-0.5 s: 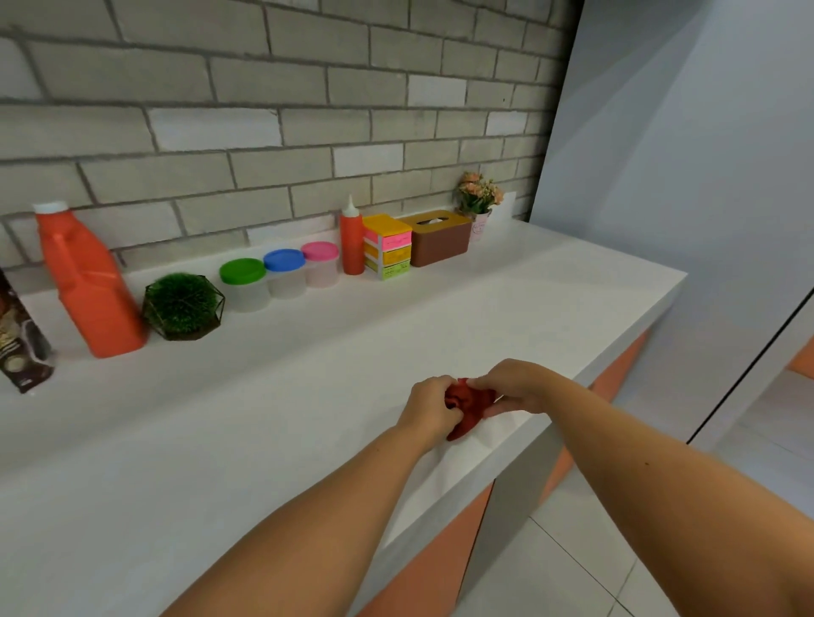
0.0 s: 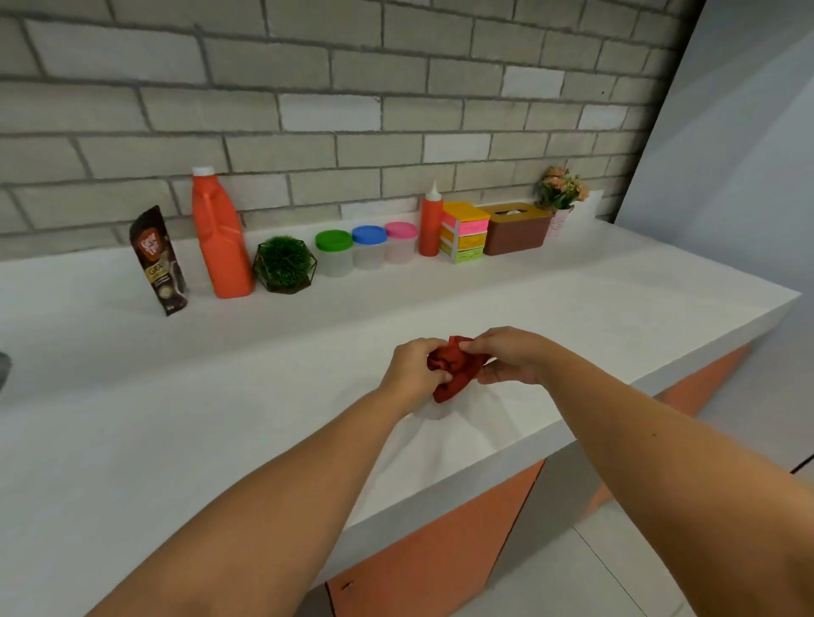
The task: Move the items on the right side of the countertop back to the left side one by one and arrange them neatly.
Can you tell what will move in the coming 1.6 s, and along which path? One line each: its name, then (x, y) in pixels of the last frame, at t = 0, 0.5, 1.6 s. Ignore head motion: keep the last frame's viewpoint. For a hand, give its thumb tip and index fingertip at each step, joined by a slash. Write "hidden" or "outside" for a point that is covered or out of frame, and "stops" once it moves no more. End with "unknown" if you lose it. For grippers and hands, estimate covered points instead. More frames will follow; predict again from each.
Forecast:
small dark red cloth: (455, 366) (347, 417) (72, 563)
left hand: (449, 376)/(452, 346) (338, 432)/(337, 389) (25, 576)/(84, 532)
right hand: (459, 347)/(462, 359) (350, 394)/(351, 398) (93, 555)/(119, 525)

